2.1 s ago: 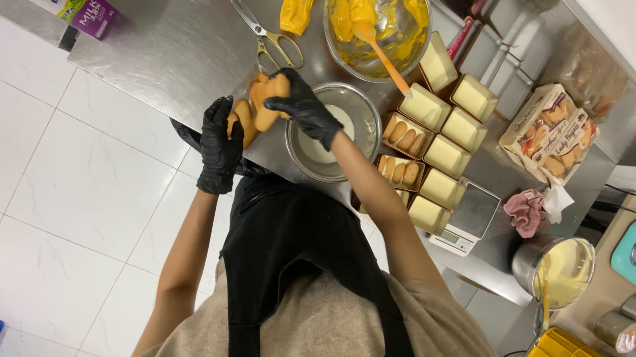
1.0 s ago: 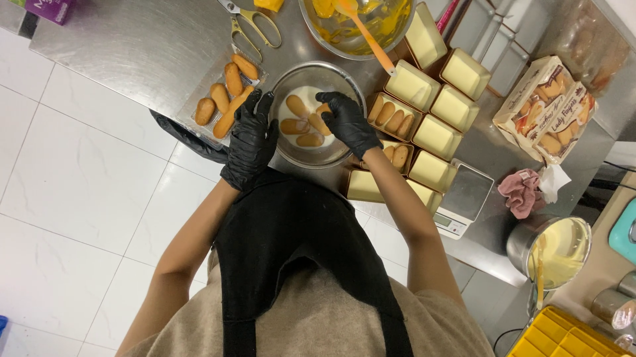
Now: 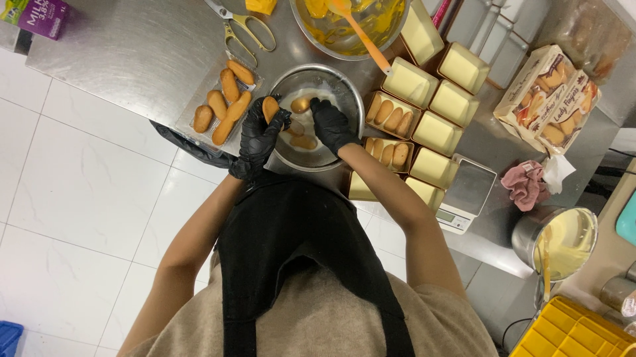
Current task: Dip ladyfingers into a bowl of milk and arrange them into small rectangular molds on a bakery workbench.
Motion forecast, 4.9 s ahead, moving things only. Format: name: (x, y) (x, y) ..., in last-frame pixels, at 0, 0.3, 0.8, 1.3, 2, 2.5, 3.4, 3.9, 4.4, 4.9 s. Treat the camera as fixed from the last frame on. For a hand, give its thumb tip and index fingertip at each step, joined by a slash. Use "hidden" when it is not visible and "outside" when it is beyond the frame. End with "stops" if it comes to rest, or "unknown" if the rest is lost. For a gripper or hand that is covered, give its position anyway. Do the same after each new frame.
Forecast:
ladyfinger biscuit: hidden hidden (315, 124) (325, 114) (343, 101) (374, 176) (353, 184) stops
ladyfinger biscuit: (303, 142) (303, 142) (303, 142) (303, 142) (303, 142) (303, 142) (303, 142) (298, 139) (294, 137) (318, 130)
right hand: (323, 121)/(314, 100) (310, 132)/(310, 105) (313, 116)/(310, 101) (329, 113)/(328, 104) (353, 111)/(350, 106) (386, 173)/(390, 165) (356, 188)/(359, 183) (295, 137)/(294, 127) (293, 142)/(295, 132) (345, 118)/(341, 112)

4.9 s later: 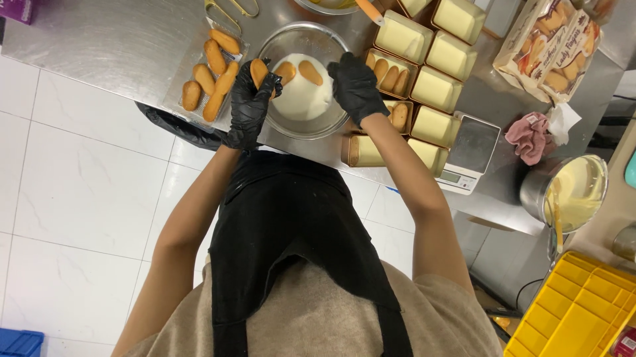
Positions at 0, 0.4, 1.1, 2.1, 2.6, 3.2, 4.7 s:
ladyfinger biscuit: (312, 95) (336, 83) (336, 80) (375, 145) (362, 151) hidden (364, 156)
ladyfinger biscuit: (310, 72) (310, 72) (310, 72) (310, 72) (310, 72) hidden (338, 73)
ladyfinger biscuit: (259, 73) (260, 82) (257, 75) (257, 74) (257, 75) (256, 75) (273, 82)
left hand: (273, 80)/(268, 66) (271, 83)/(267, 68) (272, 83)/(268, 69) (271, 79)/(268, 66) (271, 78)/(267, 65) (268, 79)/(263, 65) (295, 97)/(285, 87)
right hand: (338, 79)/(334, 72) (339, 81)/(339, 66) (346, 84)/(344, 73) (377, 153)/(380, 146) (366, 154)/(368, 150) (305, 78)/(300, 53) (339, 77)/(342, 69)

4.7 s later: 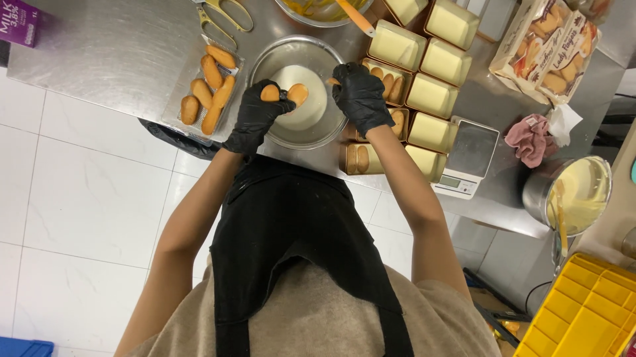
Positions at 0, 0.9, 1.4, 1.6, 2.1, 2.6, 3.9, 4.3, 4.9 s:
ladyfinger biscuit: (334, 82) (343, 99) (340, 103) (342, 104) (336, 102) (337, 101) (383, 162) (387, 158) (380, 156)
ladyfinger biscuit: (297, 95) (307, 85) (312, 90) (301, 83) (288, 98) (287, 96) (294, 96) stops
ladyfinger biscuit: (270, 93) (298, 80) (308, 97) (292, 92) (273, 115) stops
left hand: (292, 107)/(282, 98) (304, 87)/(296, 79) (308, 99)/(307, 92) (296, 99)/(296, 85) (293, 114)/(281, 108) stops
right hand: (335, 86)/(337, 78) (345, 104)/(353, 97) (350, 107)/(352, 104) (345, 108)/(350, 99) (341, 106)/(346, 102) (341, 107)/(348, 101) (386, 158)/(386, 152) (393, 159)/(393, 150) (382, 171)/(383, 163)

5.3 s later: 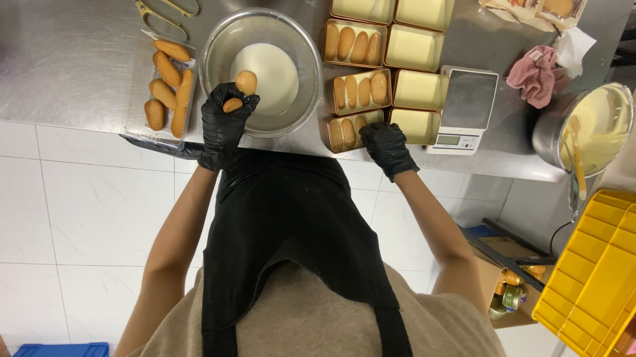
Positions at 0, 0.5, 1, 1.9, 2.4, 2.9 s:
ladyfinger biscuit: (245, 82) (283, 99) (374, 127) (373, 125) (371, 123) (372, 118)
ladyfinger biscuit: (233, 104) (258, 108) (240, 106) stops
left hand: (257, 101)/(243, 93) (281, 118)/(273, 104) (267, 110)/(259, 94) stops
right hand: (369, 138)/(363, 132) (287, 105)/(279, 84) (380, 137)/(376, 121) (381, 135)/(379, 127) (379, 135)/(376, 125) (361, 137)/(363, 127)

